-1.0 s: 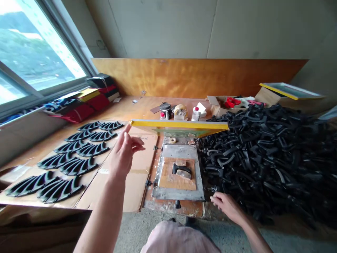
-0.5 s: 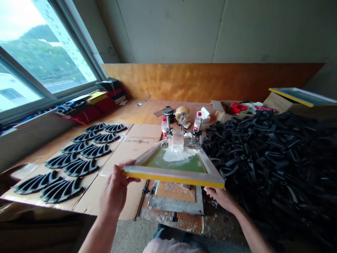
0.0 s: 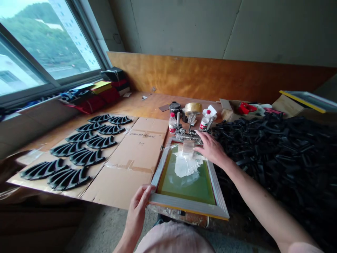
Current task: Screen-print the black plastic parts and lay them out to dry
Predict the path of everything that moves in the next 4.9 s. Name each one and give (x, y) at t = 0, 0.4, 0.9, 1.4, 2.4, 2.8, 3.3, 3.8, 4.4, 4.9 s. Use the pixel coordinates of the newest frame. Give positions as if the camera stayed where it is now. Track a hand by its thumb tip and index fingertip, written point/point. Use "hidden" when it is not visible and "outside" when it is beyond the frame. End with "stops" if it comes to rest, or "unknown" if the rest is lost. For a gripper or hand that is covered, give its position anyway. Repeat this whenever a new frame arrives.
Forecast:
yellow-edged printing screen: (186, 176) (188, 176) (189, 175) (189, 173) (188, 175) (186, 173) (187, 173) (186, 174) (200, 133) (194, 132)
small wooden squeegee: (188, 148) (185, 153) (182, 151) (177, 167) (186, 154) (182, 162) (183, 175) (180, 154) hidden hidden
curved black plastic part: hidden hidden hidden hidden hidden hidden hidden hidden (186, 172) (144, 171)
left hand: (150, 188)/(154, 190) (151, 189)/(155, 193) (151, 188)/(155, 194) (151, 185)/(155, 191) (154, 184)/(159, 185) (159, 191)/(159, 183) (159, 191)/(160, 184) (157, 190)/(158, 182) (149, 136)/(158, 132) (149, 174)/(148, 181)
right hand: (196, 147)/(195, 134) (189, 156)/(190, 154) (190, 155)/(192, 153) (185, 169)/(185, 169) (192, 154)/(195, 153) (185, 164)/(186, 165) (185, 178)/(184, 179) (184, 158)/(182, 149) (192, 173)/(195, 175) (204, 178)/(199, 178)

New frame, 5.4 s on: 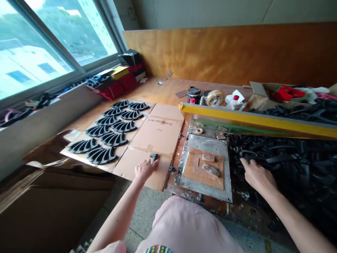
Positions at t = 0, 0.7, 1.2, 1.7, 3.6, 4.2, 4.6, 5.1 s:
yellow-edged printing screen: (247, 126) (227, 129) (205, 162) (204, 162) (225, 121) (222, 138) (205, 163) (205, 162)
small wooden squeegee: hidden (221, 114) (209, 147) (208, 162) hidden (220, 119) (220, 119) (213, 169)
curved black plastic part: hidden (206, 162) hidden hidden (150, 162) stops
curved black plastic part: hidden hidden hidden hidden (270, 155) (207, 162) hidden hidden
left hand: (158, 160)/(153, 165) (172, 118)/(187, 123) (183, 168)/(180, 159) (182, 167)/(180, 161) (158, 148)/(155, 153) (180, 128)/(185, 128) (185, 166)/(181, 157) (183, 166)/(181, 160)
right hand: (248, 169)/(241, 162) (218, 166)/(211, 160) (209, 150)/(208, 144) (211, 167)/(206, 168) (265, 156)/(260, 150) (211, 166)/(204, 162) (221, 144)/(225, 133) (214, 169)/(208, 171)

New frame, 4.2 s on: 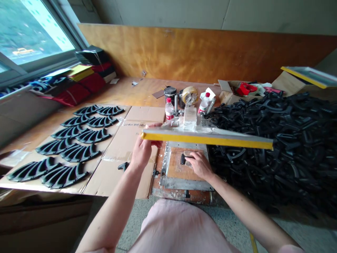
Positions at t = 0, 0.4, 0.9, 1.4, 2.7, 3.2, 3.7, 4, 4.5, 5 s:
yellow-edged printing screen: (197, 134) (187, 160) (187, 159) (187, 160) (200, 118) (200, 118) (191, 158) (186, 159) (186, 159) (189, 159)
small wooden squeegee: (190, 117) (190, 117) (191, 165) (185, 144) hidden hidden (189, 131) (186, 144) (187, 157) (187, 138)
curved black plastic part: (186, 159) hidden hidden hidden hidden hidden (120, 173) stops
curved black plastic part: hidden hidden hidden hidden (252, 137) (187, 160) hidden hidden hidden hidden
left hand: (152, 130)/(159, 129) (166, 167)/(162, 159) stops
right hand: (192, 162)/(186, 159) (197, 139)/(200, 128) (194, 165)/(190, 167) (185, 150)/(181, 142) (245, 139)/(250, 136) (189, 157)/(187, 158) (215, 142)/(212, 140) (189, 147)/(187, 142) (194, 160)/(188, 161) (199, 130)/(199, 120)

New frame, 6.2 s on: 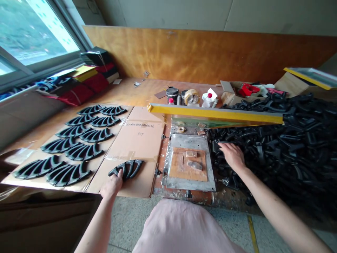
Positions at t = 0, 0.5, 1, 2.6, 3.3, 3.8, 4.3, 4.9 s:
yellow-edged printing screen: (206, 118) (206, 116) hidden (205, 119) (214, 119) (214, 119) (195, 157) (188, 159)
small wooden squeegee: (191, 137) (191, 137) (191, 137) (191, 137) (191, 137) (191, 137) (191, 137) (191, 167)
curved black plastic part: (221, 147) (188, 159) hidden (190, 159) (102, 183) (110, 179) stops
curved black plastic part: hidden hidden hidden hidden (226, 163) (189, 161) hidden hidden
left hand: (122, 171)/(118, 180) (142, 121)/(155, 120) unknown
right hand: (221, 150)/(217, 146) (194, 162)/(187, 158) (200, 138)/(202, 128) (194, 158)/(198, 159) (225, 165)/(220, 165) (195, 161)/(189, 159) unknown

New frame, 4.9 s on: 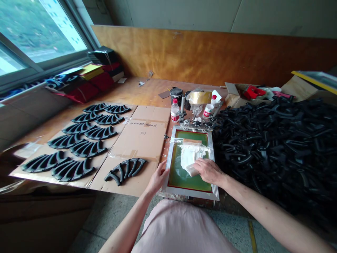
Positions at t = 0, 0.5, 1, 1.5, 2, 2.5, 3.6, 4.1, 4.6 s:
yellow-edged printing screen: (191, 161) (192, 162) (212, 121) (215, 121) (215, 121) (215, 121) (215, 121) (215, 121) (196, 162)
small wooden squeegee: (194, 169) (192, 153) hidden hidden hidden hidden hidden hidden (194, 135)
curved black plastic part: hidden hidden (194, 161) (162, 168) (133, 173) (107, 178) (113, 171) stops
curved black plastic part: hidden hidden hidden hidden hidden (199, 157) (194, 162) (190, 160) hidden
left hand: (168, 169)/(167, 162) (169, 168)/(166, 160) (160, 121)/(170, 120) (164, 167)/(169, 170) unknown
right hand: (199, 167)/(196, 169) (192, 157)/(189, 151) (208, 148)/(210, 149) (188, 177)/(188, 176) (234, 159)/(232, 160) (199, 159)/(199, 156) (196, 161)/(193, 159) (191, 161)/(187, 157) unknown

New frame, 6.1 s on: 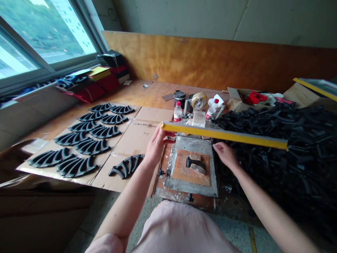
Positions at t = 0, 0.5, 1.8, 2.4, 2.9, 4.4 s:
yellow-edged printing screen: (211, 134) (208, 122) stops
curved black plastic part: (125, 167) (125, 167) (125, 167) (125, 167) (125, 167) (129, 159)
curved black plastic part: (121, 169) (121, 169) (121, 169) (121, 169) (121, 169) (122, 160)
curved black plastic part: (195, 164) (177, 170) (163, 170) (111, 177) (108, 180) (110, 175)
left hand: (162, 126)/(172, 126) (179, 171)/(183, 175) (161, 165)/(163, 171) (116, 170)/(119, 182) (119, 173)/(118, 183) (137, 163)/(131, 163)
right hand: (215, 144)/(215, 146) (184, 175)/(185, 175) (169, 181)/(170, 177) (180, 177)/(179, 175) (194, 176)/(192, 174) (197, 179)/(195, 178)

